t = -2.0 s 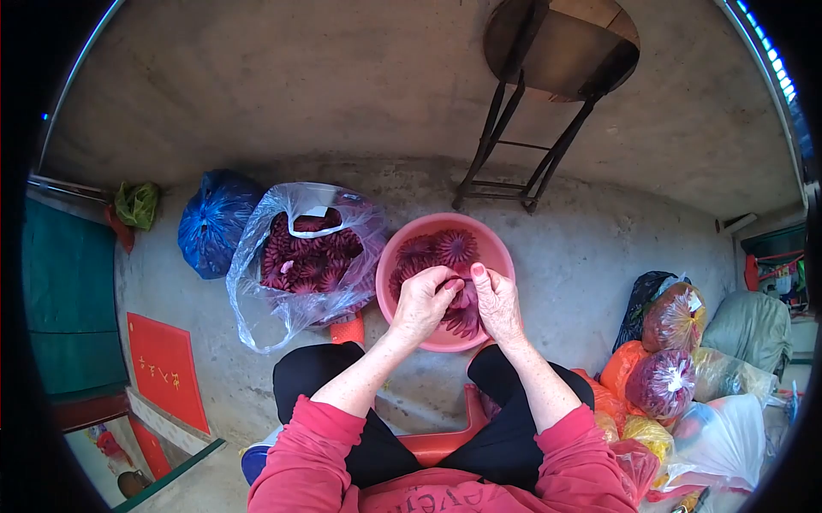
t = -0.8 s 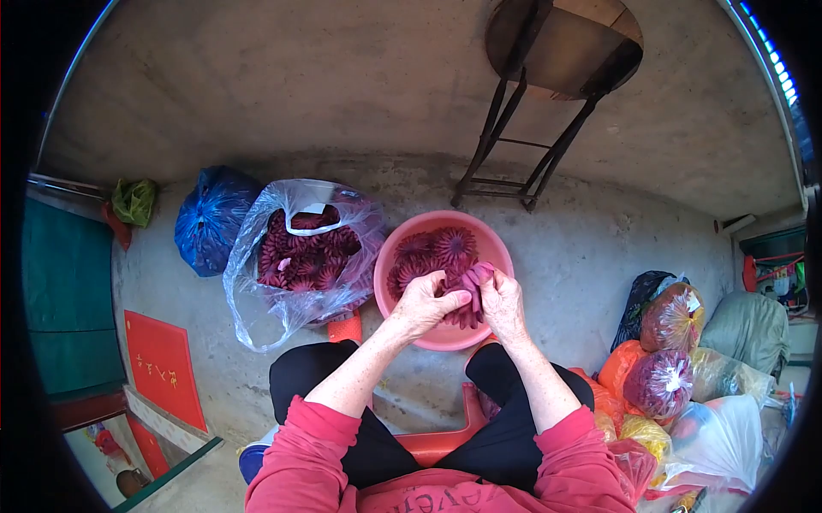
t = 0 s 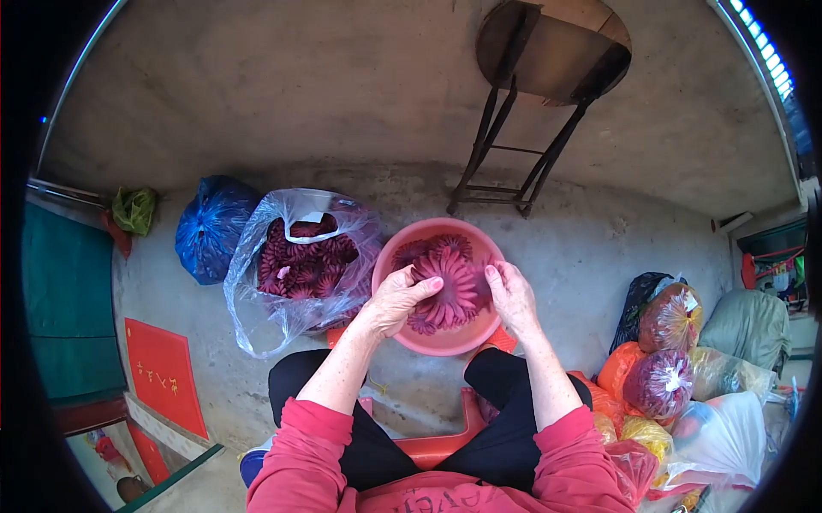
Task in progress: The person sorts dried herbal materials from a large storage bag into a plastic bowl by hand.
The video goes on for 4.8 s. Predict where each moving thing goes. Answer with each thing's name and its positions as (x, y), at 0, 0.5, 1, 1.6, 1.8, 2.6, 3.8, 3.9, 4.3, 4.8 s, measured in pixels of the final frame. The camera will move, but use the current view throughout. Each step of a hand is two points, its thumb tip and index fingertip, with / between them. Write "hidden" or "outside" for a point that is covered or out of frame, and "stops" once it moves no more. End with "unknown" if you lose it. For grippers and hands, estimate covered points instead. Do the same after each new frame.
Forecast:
stack of magenta flower petals: (444, 286) (458, 287) (463, 297) (452, 284) (461, 281) (469, 292) stops
left hand: (443, 285)/(447, 275) (455, 291)/(456, 281) (454, 297)/(456, 292) (442, 276)/(446, 274) (448, 286)/(450, 284) (452, 287)/(455, 291) (422, 277)/(420, 263) (426, 271)/(423, 256) (458, 297)/(458, 282) (453, 295)/(455, 281)
right hand: (498, 263)/(493, 266) (475, 278)/(471, 278) (488, 271)/(485, 270) (473, 276)/(463, 275) (465, 281)/(464, 281) (490, 275)/(493, 303) (475, 285)/(476, 290) (471, 286)/(467, 294) (465, 296)/(463, 293) (467, 289)/(466, 284)

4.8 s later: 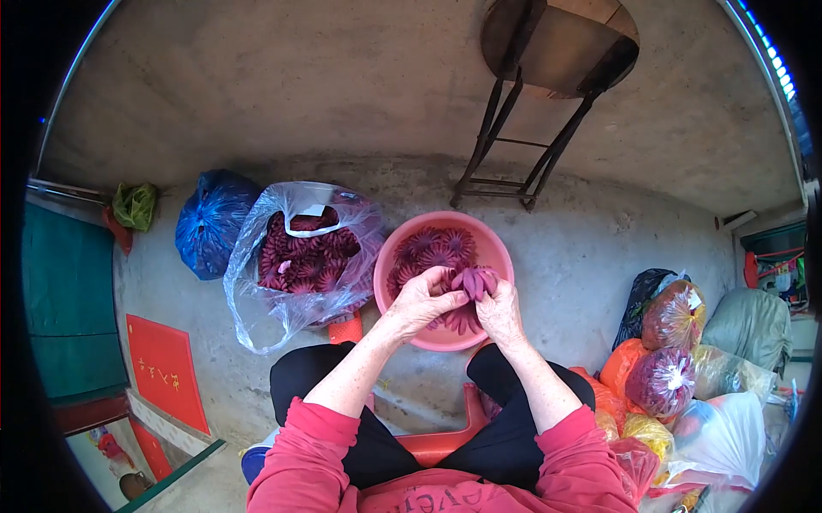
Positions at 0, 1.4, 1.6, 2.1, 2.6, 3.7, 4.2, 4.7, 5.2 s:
stack of magenta flower petals: (473, 290) (473, 298) (447, 297) (439, 282) (457, 284) (447, 287) (467, 294) (473, 281) (457, 294)
left hand: (456, 291)/(458, 277) (434, 281)/(432, 282) (437, 284)/(435, 282) (426, 266)/(429, 254) (447, 275)/(447, 258) (445, 281)/(446, 261) (436, 272)/(436, 260) (412, 261)/(413, 250) (454, 291)/(452, 284)
right hand: (471, 285)/(469, 280) (485, 268)/(492, 271) (463, 279)/(465, 280) (473, 279)/(478, 274) (466, 276)/(464, 281) (461, 285)/(459, 290) (478, 272)/(478, 291) (478, 268)/(477, 276) (475, 269)/(471, 282)

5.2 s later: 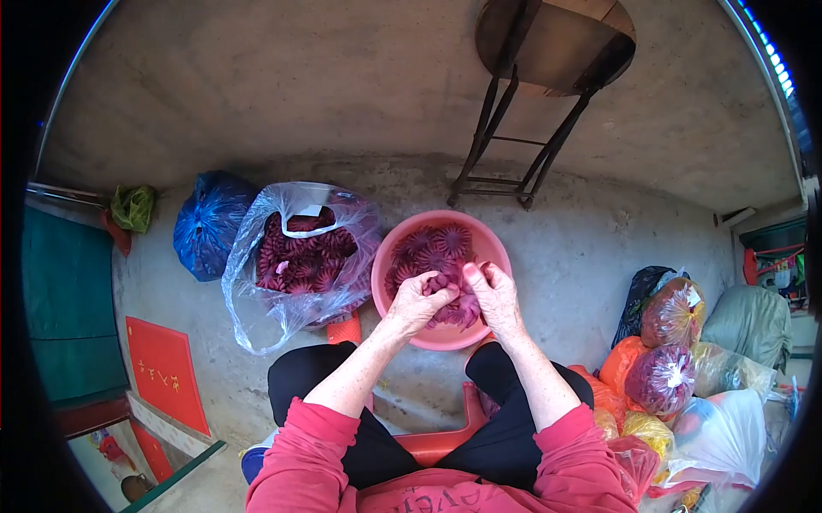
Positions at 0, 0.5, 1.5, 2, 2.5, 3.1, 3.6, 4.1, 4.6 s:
stack of magenta flower petals: (456, 292) (472, 296) (456, 284) (460, 272) (457, 273) (457, 279) (461, 288) (463, 287) (456, 288)
left hand: (453, 289)/(452, 282) (461, 303)/(462, 301) (454, 285)/(452, 280) (449, 284)/(447, 274) (443, 278)/(441, 264) (428, 273)/(431, 265) (405, 265)/(406, 257) (431, 282)/(434, 253) (442, 285)/(447, 274)
right hand: (474, 267)/(470, 280) (509, 253)/(493, 277) (465, 280)/(473, 290) (463, 277)/(469, 286) (464, 277)/(469, 284) (473, 272)/(474, 288) (471, 280)/(472, 282) (457, 280)/(454, 275) (459, 278)/(463, 293)

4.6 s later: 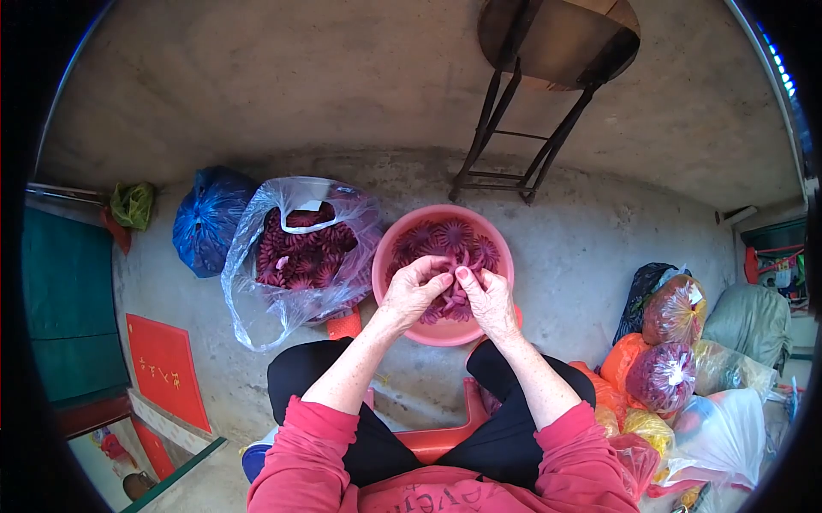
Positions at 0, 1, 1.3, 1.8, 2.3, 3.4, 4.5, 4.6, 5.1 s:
stack of magenta flower petals: (457, 283) (467, 271) (463, 265) (454, 252) (494, 262) hidden hidden hidden hidden
left hand: (444, 280)/(448, 269) (450, 272)/(450, 264) (446, 278)/(449, 275) (434, 272)/(436, 266) (485, 275)/(486, 254) (595, 318)/(594, 298) (590, 319)/(593, 299) (591, 319)/(594, 299) (531, 293)/(529, 267)
right hand: (460, 273)/(464, 288) (466, 270)/(468, 286) (465, 271)/(473, 298) (467, 271)/(471, 270) (501, 271)/(500, 264) (387, 278)/(391, 279) (406, 244)/(411, 238) (405, 242)/(410, 238) (434, 265)/(429, 269)

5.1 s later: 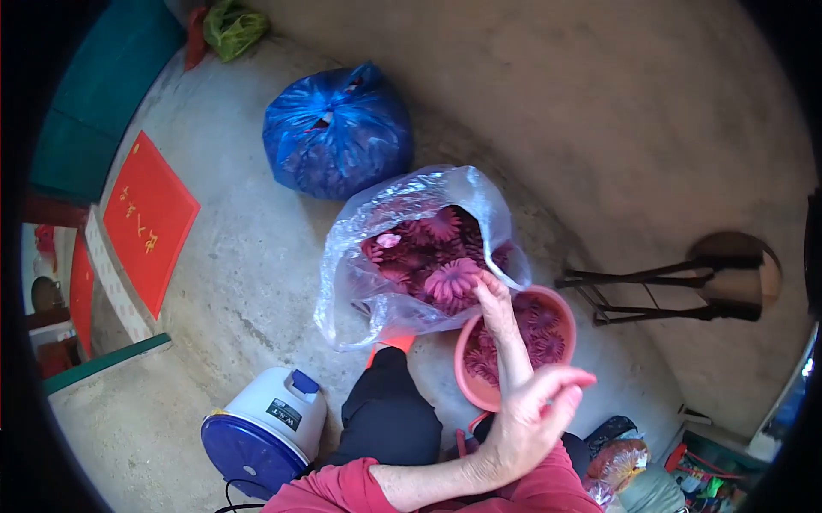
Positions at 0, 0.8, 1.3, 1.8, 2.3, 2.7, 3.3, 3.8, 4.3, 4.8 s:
stack of magenta flower petals: (453, 281) (537, 332) (504, 347) (485, 357) (478, 350) (474, 344) (478, 361) (494, 343) (479, 357) (498, 348)
left hand: (570, 396)/(584, 376) (528, 321)/(534, 307) (509, 333)/(513, 328) (464, 292)/(467, 283) (488, 333)/(489, 325) (466, 304)/(465, 293) (486, 345)/(492, 332) (479, 304)/(489, 289) (466, 307)/(474, 302) (491, 320)/(497, 312)
right hand: (473, 283)/(465, 282) (554, 348)/(554, 337) (524, 332)/(513, 340) (503, 338)/(491, 351) (504, 334)/(487, 352) (496, 339)/(482, 363) (502, 343)/(486, 354) (507, 345)/(486, 364) (506, 341)/(489, 367) (515, 342)/(493, 361)

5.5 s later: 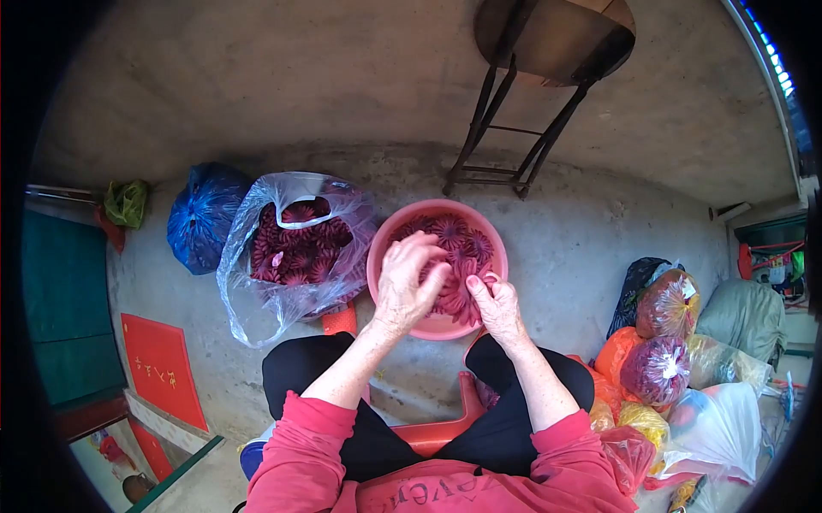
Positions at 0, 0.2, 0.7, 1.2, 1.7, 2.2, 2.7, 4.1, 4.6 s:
stack of magenta flower petals: (462, 290) (466, 303) (471, 309) (465, 311) (463, 313) (472, 308) (458, 304) (457, 291) (446, 265)
left hand: (439, 271)/(441, 261) (459, 287)/(461, 277) (397, 264)/(394, 261) (457, 287)/(457, 277) (453, 285)/(450, 276) (411, 272)/(407, 268) (452, 290)/(450, 282) (403, 251)/(407, 247) (425, 260)/(428, 252)
right hand: (474, 275)/(478, 301) (477, 275)/(478, 303) (473, 284)/(482, 310) (468, 283)/(476, 310) (476, 275)/(481, 310) (480, 276)/(484, 308) (464, 280)/(463, 298) (468, 282)/(465, 289) (461, 278)/(468, 272)

